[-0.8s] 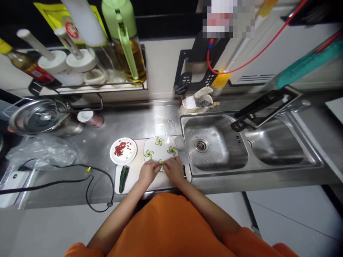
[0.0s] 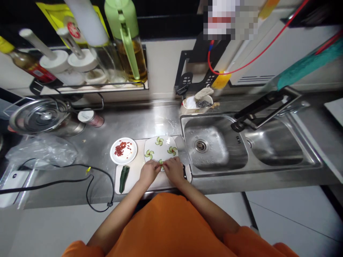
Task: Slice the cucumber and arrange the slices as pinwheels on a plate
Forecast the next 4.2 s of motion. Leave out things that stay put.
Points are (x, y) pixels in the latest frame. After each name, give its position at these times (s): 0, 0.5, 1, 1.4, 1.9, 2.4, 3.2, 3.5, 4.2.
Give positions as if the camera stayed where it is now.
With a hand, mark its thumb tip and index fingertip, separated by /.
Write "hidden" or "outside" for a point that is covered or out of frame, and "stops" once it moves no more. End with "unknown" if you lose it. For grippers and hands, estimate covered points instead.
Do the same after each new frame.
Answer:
left hand: (159, 166)/(161, 166) (160, 166)/(161, 166) (151, 166)/(152, 165) (143, 172)/(145, 169) (145, 172)/(146, 165) (146, 173)/(146, 165) (146, 172)/(146, 163) (146, 172)/(146, 165) (146, 172)/(145, 166)
right hand: (164, 164)/(164, 165) (164, 164)/(164, 165) (170, 163)/(169, 164) (178, 164)/(176, 165) (180, 164)/(177, 166) (174, 171)/(177, 164) (170, 161)/(171, 164) (167, 163)/(170, 162) (167, 164)/(170, 162)

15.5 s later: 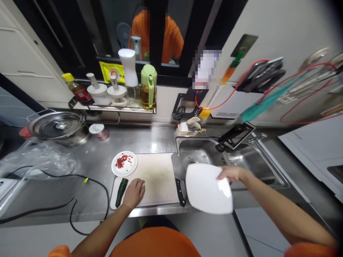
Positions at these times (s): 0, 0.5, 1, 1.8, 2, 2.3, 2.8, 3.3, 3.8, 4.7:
dark green cucumber piece: (121, 192) (121, 192) (121, 192) (121, 192) (121, 192) (121, 192) (121, 192) (121, 192) (120, 188) (151, 179)
black-handled kitchen knife: (178, 177) (178, 177) (178, 177) (178, 177) (178, 177) (178, 177) (178, 177) (178, 177) (176, 172) (165, 173)
left hand: (143, 186)/(145, 182) (144, 186)/(145, 181) (144, 185)/(145, 181) (143, 185)/(145, 181) (143, 185)/(145, 181) (143, 185)/(145, 181) (143, 185)/(144, 181) (143, 185)/(145, 181) (124, 188)/(121, 182) (152, 181)/(153, 173)

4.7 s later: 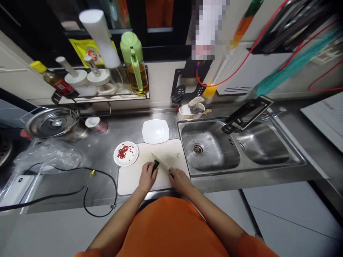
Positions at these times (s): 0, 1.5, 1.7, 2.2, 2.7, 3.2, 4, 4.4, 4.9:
black-handled kitchen knife: (163, 164) (167, 144) (165, 145) (164, 144) (163, 143) (162, 141) (160, 139) stops
right hand: (171, 174)/(170, 171) (172, 172)/(167, 170) (173, 176)/(168, 172) (175, 176)/(170, 173) (174, 173)/(170, 174) (173, 172)/(169, 173) (171, 170)/(167, 170) (169, 168)/(165, 169) (167, 167)/(164, 168)

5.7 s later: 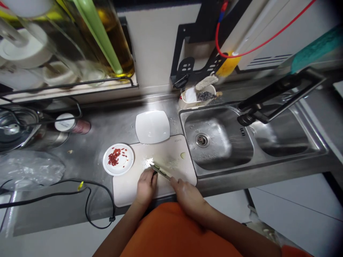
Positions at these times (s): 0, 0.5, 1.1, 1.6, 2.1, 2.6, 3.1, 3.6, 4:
black-handled kitchen knife: (165, 173) (163, 171) (161, 170) (159, 168) (160, 165) (163, 172) (164, 172) (162, 170) (160, 169)
right hand: (180, 185)/(174, 185) (178, 183)/(173, 182) (176, 180)/(170, 180) (172, 178)/(168, 177) (173, 176)/(168, 174) (179, 185)/(173, 184) (179, 185)/(173, 184) (177, 182)/(172, 182) (174, 180)/(169, 179)

